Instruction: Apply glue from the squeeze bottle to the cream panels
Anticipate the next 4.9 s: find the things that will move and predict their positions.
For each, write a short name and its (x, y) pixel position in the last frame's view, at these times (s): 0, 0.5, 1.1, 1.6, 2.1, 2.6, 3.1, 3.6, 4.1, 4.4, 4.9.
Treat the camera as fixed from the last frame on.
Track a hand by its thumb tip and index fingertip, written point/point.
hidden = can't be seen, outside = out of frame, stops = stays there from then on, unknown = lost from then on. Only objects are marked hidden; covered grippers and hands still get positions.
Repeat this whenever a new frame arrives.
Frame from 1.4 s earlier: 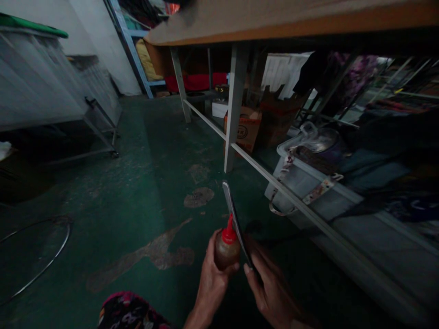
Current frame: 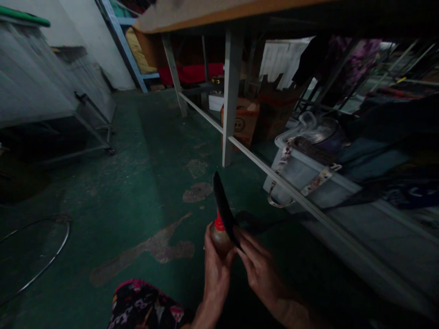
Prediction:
dark panel with white border: (226, 210) (240, 202) (226, 217) (240, 242) (236, 241) (247, 254) (221, 226) (228, 234) (232, 239) (237, 239) (261, 247)
glue squeeze bottle with red nozzle: (221, 236) (219, 241) (232, 264) (222, 288) (231, 283) (230, 284) (228, 273) (221, 268) (243, 294) (240, 295) (243, 297)
left hand: (234, 245)/(214, 224) (232, 252)/(215, 225) (237, 281)/(232, 238) (211, 325)/(225, 250) (234, 312)/(236, 254) (229, 310)/(234, 262) (236, 289)/(225, 240) (221, 270)/(219, 247) (249, 320)/(244, 260) (242, 326)/(245, 264) outside/(247, 261)
right hand: (245, 246)/(233, 232) (255, 234)/(244, 223) (254, 250)/(241, 239) (262, 245)/(251, 240) (259, 243)/(260, 216) (289, 228)/(296, 201) (260, 242)/(264, 212) (267, 228)/(271, 205) (255, 243)/(254, 219) (274, 226)/(267, 217) (286, 230)/(261, 214)

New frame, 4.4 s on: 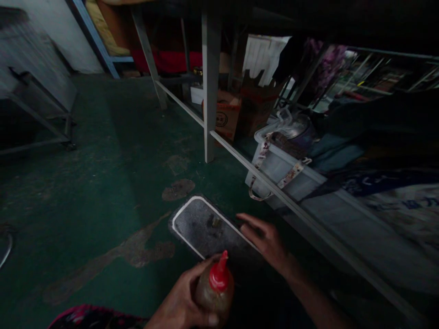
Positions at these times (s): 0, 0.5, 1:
dark panel with white border: (214, 236) (236, 241) (238, 243)
glue squeeze bottle with red nozzle: (215, 292) (216, 295) (225, 290)
left hand: (216, 323)/(222, 259) outside/(223, 257) outside/(235, 264)
right hand: (250, 219)/(245, 210) (260, 223)/(238, 208) (263, 226)/(251, 212)

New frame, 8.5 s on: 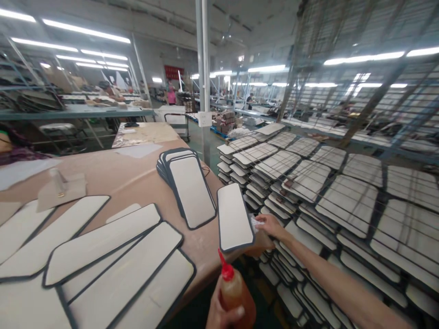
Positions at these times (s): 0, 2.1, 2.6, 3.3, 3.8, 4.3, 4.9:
glue squeeze bottle with red nozzle: (235, 295) outside outside outside outside hidden hidden
white wiping cloth: (257, 224) outside (278, 299) (249, 272) outside hidden hidden
left hand: (243, 315)/(236, 275) outside/(218, 316) outside unknown
right hand: (252, 221)/(252, 219) outside (296, 308)/(285, 285) (247, 320)/(231, 281) outside unknown

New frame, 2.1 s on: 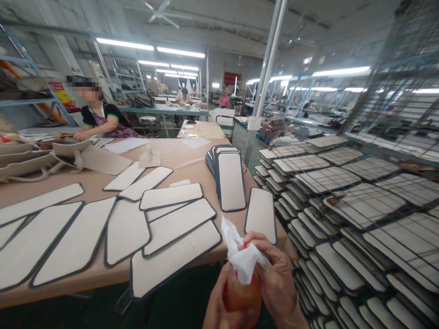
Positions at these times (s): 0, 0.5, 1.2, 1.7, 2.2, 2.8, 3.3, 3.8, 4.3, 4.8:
glue squeeze bottle with red nozzle: (243, 288) (217, 307) outside outside outside outside outside (146, 303) (176, 290) outside
white wiping cloth: (242, 251) (292, 232) (275, 221) (261, 312) outside outside outside outside (210, 295) (206, 282)
left hand: (253, 311)/(242, 258) outside/(220, 275) outside/(222, 308) outside outside outside unknown
right hand: (246, 259)/(246, 254) (302, 227)/(298, 219) (268, 241)/(262, 221) outside outside outside outside outside/(183, 312) outside/(214, 277) (220, 294)/(192, 280)

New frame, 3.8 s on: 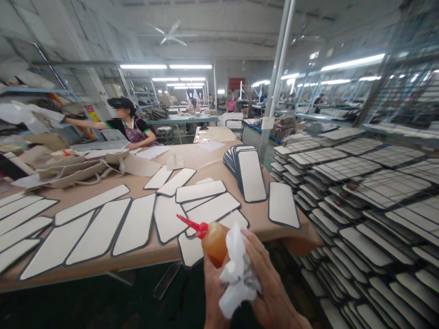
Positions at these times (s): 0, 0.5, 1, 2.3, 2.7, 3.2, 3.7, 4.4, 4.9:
glue squeeze bottle with red nozzle: (218, 242) (236, 236) (238, 256) hidden (261, 299) (255, 295) (250, 302) (248, 297) (234, 288)
white wiping cloth: (238, 271) (260, 239) (255, 233) (273, 264) (265, 253) (256, 244) (321, 199) (239, 250) (237, 250)
left hand: (235, 249)/(218, 228) (254, 244)/(238, 222) (249, 282)/(228, 225) unknown
right hand: (249, 277)/(250, 237) (261, 256)/(261, 229) (268, 237)/(244, 233) (280, 281)/(270, 255) (270, 264)/(258, 245) (263, 250)/(261, 249) (323, 194)/(306, 194) (244, 256)/(243, 262) (243, 257)/(246, 262)

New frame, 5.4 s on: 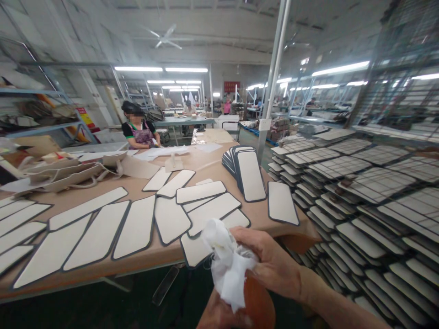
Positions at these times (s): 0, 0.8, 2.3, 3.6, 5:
glue squeeze bottle with red nozzle: (252, 300) (237, 276) (247, 271) (240, 288) (242, 289)
white wiping cloth: (228, 261) (241, 241) (252, 234) (263, 275) (293, 232)
left hand: (254, 326)/(252, 279) (245, 287)/(230, 252) (248, 283)/(235, 248) (233, 299)/(239, 260) (247, 309)/(239, 257)
right hand: (234, 259)/(224, 253) (245, 250)/(248, 251) (260, 246)/(252, 234) (277, 269)/(274, 277) (312, 239)/(304, 243)

